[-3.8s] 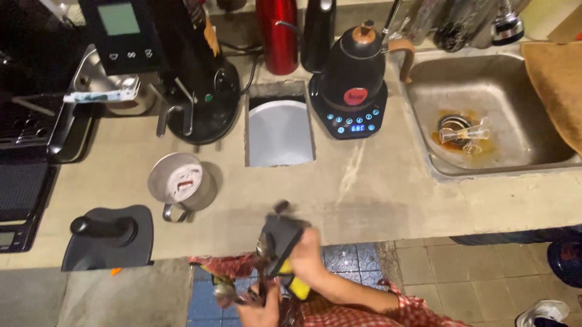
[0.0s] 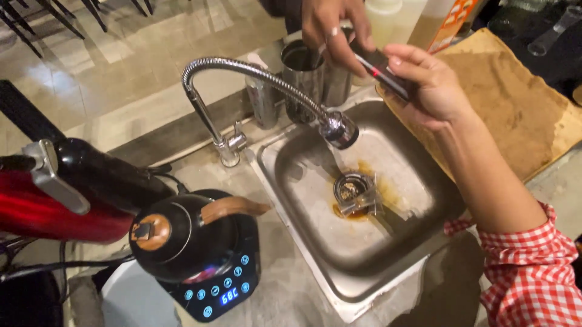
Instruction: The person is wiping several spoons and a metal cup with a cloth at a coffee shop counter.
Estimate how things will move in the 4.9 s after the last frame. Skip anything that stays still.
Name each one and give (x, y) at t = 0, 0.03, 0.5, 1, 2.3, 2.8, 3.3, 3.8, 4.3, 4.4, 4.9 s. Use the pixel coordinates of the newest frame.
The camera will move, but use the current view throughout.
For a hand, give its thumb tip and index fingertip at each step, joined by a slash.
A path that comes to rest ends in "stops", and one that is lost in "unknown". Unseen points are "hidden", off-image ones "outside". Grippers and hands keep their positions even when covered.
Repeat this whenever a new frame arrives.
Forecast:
black pager with red light: (384, 73) (384, 70) (256, 174) outside outside outside hidden hidden hidden hidden hidden
right hand: (390, 65)/(389, 51) (393, 64)/(394, 48) (302, 216)/(273, 120) outside outside outside outside outside outside outside outside

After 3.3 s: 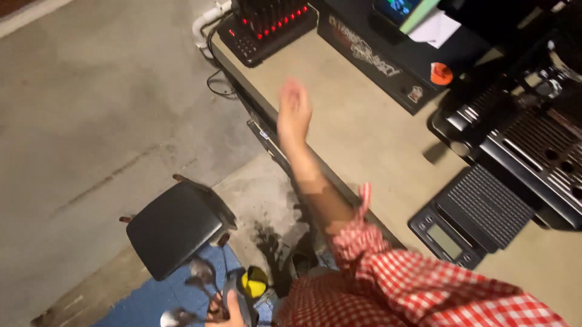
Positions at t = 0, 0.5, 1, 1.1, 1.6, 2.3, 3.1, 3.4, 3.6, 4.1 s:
gray and yellow cloth: (246, 291) outside outside outside outside outside outside outside outside outside
bunch of metal spoons: (198, 298) outside outside outside outside outside outside outside outside outside
long thin bar spoon: hidden (296, 302) outside outside outside outside outside outside outside outside
left hand: (231, 294)/(222, 321) outside outside outside outside outside outside outside outside outside
right hand: (284, 93)/(286, 86) outside outside outside outside outside outside outside outside outside

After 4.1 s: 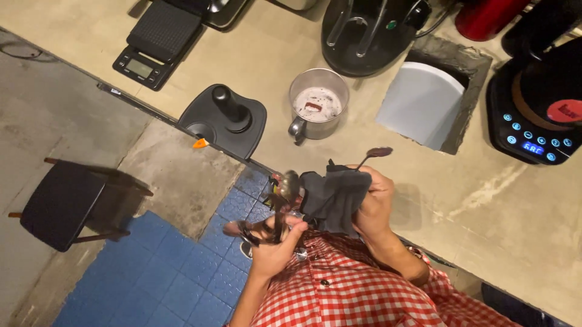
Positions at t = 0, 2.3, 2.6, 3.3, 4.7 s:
gray and yellow cloth: (335, 198) (284, 232) (233, 229) (203, 230) (180, 230)
bunch of metal spoons: (268, 218) (228, 229) (193, 214) (168, 215) (152, 222)
left hand: (302, 224)/(301, 223) (260, 227)/(257, 225) (223, 222)/(221, 216) (195, 223)/(197, 220) (177, 223)/(183, 237)

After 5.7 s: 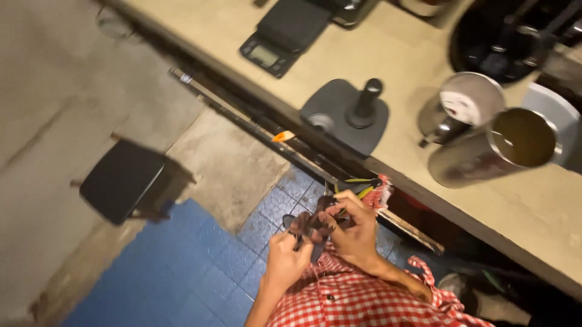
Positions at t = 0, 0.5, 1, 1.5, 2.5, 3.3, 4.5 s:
gray and yellow cloth: (311, 232) (356, 249) (354, 254) (346, 263) (352, 241) (365, 226) (351, 232)
bunch of metal spoons: (302, 227) (330, 247) (322, 254) (312, 274) (324, 239) (341, 234) (329, 238)
long thin bar spoon: (327, 204) (467, 242) outside (580, 207) outside (523, 138) (523, 133)
left hand: (310, 236)/(312, 237) (347, 251)/(353, 246) (347, 231)/(355, 235) (356, 246)/(352, 239) (349, 244)/(348, 237) (364, 234)/(357, 248) (349, 239)/(339, 239)
right hand: (323, 211)/(326, 212) (449, 236)/(453, 228) outside (573, 210)/(559, 194) outside (540, 120)/(538, 115) (527, 125)/(529, 118)

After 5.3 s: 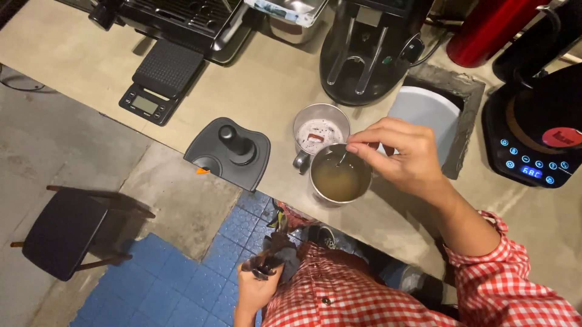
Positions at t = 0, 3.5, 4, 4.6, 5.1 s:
gray and yellow cloth: (282, 254) hidden hidden (149, 287) (92, 279)
bunch of metal spoons: (261, 267) hidden hidden (71, 311) (18, 301)
long thin bar spoon: (344, 157) (339, 160) (339, 160) (371, 157) (254, 130)
tall metal cup: (339, 176) (339, 176) (339, 176) (341, 172) (331, 214)
right hand: (348, 147)/(350, 143) (399, 140)/(402, 145) (407, 131)/(406, 137) (331, 193)/(354, 175) (334, 221)/(344, 216)

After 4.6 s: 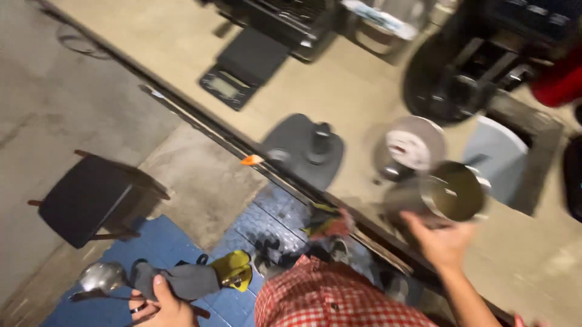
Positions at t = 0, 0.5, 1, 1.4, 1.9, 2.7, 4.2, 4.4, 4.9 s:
gray and yellow cloth: (189, 277) (138, 260) (160, 196) (152, 160) (117, 130) (139, 108) (71, 62) (56, 66) (98, 48)
bunch of metal spoons: (114, 289) (66, 269) (121, 195) (126, 152) (97, 111) (65, 86) (61, 96) (60, 92) (99, 103)
long thin bar spoon: (444, 186) (329, 138) (223, 94) (152, 42) (140, 21) (91, 0) stops
tall metal cup: (436, 198) (416, 240) (228, 103) (166, 39) (158, 25) (126, 14) stops
left hand: (157, 280)/(151, 304) (117, 252)/(109, 260) (152, 189)/(148, 191) (148, 151)/(150, 151) (116, 124)/(116, 120) (78, 92)/(92, 96) (71, 107)/(65, 125) (66, 102)/(75, 115) (100, 107)/(108, 127)
right hand: (408, 216)/(434, 202) (394, 244)/(404, 240) (197, 124)/(221, 104) (133, 50)/(165, 14) (141, 45)/(171, 11) (156, 82)/(151, 80) (68, 34)/(78, 59) (65, 32)/(64, 44) (118, 31)/(110, 37)

